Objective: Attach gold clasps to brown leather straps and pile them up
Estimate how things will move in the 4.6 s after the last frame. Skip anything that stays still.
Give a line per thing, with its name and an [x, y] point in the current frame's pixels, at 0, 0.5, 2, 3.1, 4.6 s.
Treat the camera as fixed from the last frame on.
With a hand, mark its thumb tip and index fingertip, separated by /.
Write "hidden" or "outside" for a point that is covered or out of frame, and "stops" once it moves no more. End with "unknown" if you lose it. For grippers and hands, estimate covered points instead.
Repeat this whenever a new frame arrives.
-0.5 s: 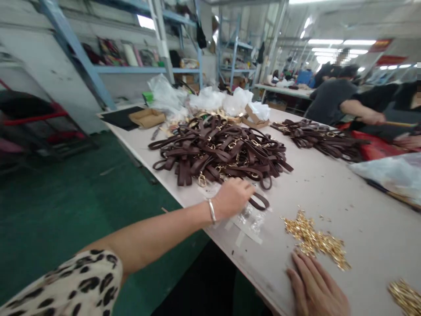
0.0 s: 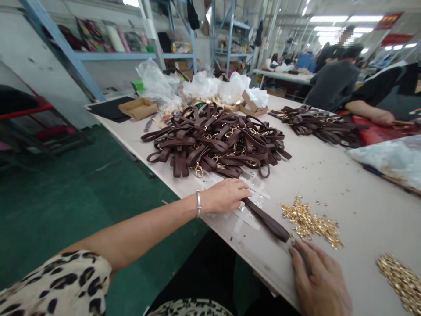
brown leather loop strap with gold clasp: [264, 219] [261, 200] [280, 230] [310, 265] [309, 257]
left hand: [240, 201]/[249, 198] [235, 196]/[243, 195] [267, 261]/[279, 248] [275, 290]/[290, 277] [292, 282]/[296, 275]
right hand: [292, 254]/[295, 240] [297, 251]/[296, 242] [274, 261]/[274, 255] [285, 282]/[293, 289] [306, 294]/[314, 292]

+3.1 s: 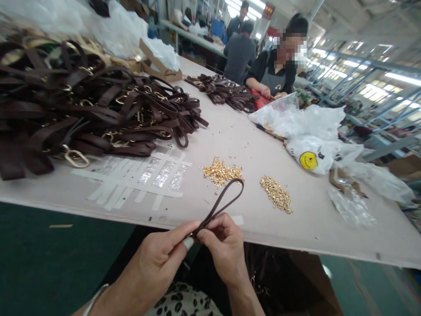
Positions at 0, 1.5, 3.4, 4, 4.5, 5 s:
left hand: [192, 242]/[204, 225] [203, 228]/[208, 221] [183, 195]/[188, 190] [158, 187]/[170, 179] [158, 187]/[163, 188] [184, 213]/[195, 206]
right hand: [197, 232]/[205, 232] [216, 229]/[220, 224] [247, 224]/[244, 216] [214, 198]/[217, 196] [222, 202]/[225, 201] [196, 216]/[198, 213]

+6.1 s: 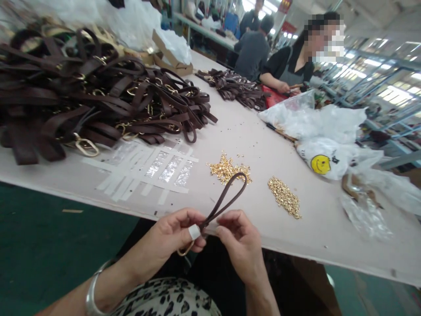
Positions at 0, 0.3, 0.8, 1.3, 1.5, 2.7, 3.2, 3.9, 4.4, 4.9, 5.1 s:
brown leather loop strap with gold clasp: [220, 204] [213, 202] [211, 195] [216, 195] [220, 197] hidden hidden hidden hidden hidden hidden
brown leather loop strap with gold clasp: hidden hidden hidden hidden hidden hidden hidden [161, 185] [171, 190] [197, 187] [200, 182]
left hand: [204, 227]/[206, 223] [206, 232]/[203, 227] [194, 223]/[201, 218] [200, 222]/[203, 217] [200, 224]/[205, 218] [118, 177]/[129, 161] [89, 133]/[91, 124] [163, 185]/[173, 172] [150, 164]/[161, 166] [154, 188]/[164, 189] [177, 203]/[185, 201]
right hand: [222, 223]/[224, 221] [281, 208]/[283, 206] [280, 206]/[282, 203] [212, 227]/[215, 224] [206, 226]/[206, 225] unknown

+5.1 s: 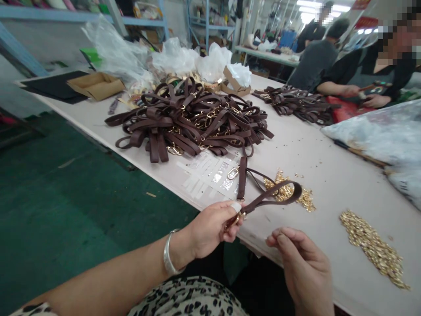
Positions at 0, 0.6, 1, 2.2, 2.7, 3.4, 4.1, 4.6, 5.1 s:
brown leather loop strap with gold clasp: [266, 197] [282, 213] [286, 214] [278, 217] [282, 215] [289, 219] [296, 219] hidden hidden
left hand: [246, 211]/[249, 211] [265, 232]/[269, 246] [259, 244]/[273, 231] [273, 246]/[273, 236] [270, 243]/[270, 236] [261, 243]/[272, 243] [263, 249]/[277, 249] [245, 202]/[244, 190] [234, 194]/[238, 183]
right hand: [279, 237]/[281, 233] [269, 243]/[267, 238] [270, 240]/[273, 242] [353, 240]/[352, 233] [275, 246]/[278, 240] [278, 247]/[282, 244] [282, 250]/[295, 249] unknown

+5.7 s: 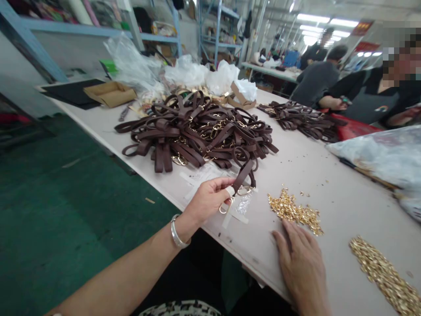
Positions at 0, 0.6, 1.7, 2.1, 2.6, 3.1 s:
brown leather loop strap with gold clasp: [240, 178] [256, 173] [296, 233] [277, 230] [290, 236] [283, 235]
left hand: [234, 191]/[239, 181] [242, 199]/[247, 190] [265, 263]/[285, 261] [262, 255]/[268, 244] [263, 255]/[272, 241] [268, 261]/[273, 253]
right hand: [276, 236]/[283, 220] [286, 246]/[286, 241] [275, 257]/[280, 261] [375, 279]/[373, 270] [374, 276]/[370, 268] [283, 265]/[289, 259]

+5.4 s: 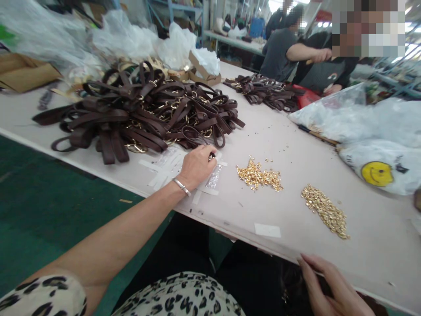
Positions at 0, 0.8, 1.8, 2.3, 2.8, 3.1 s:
brown leather loop strap with gold clasp: [203, 142] [227, 184] hidden hidden [252, 213] [241, 193]
left hand: [212, 159]/[216, 154] [220, 207]/[224, 189] unknown

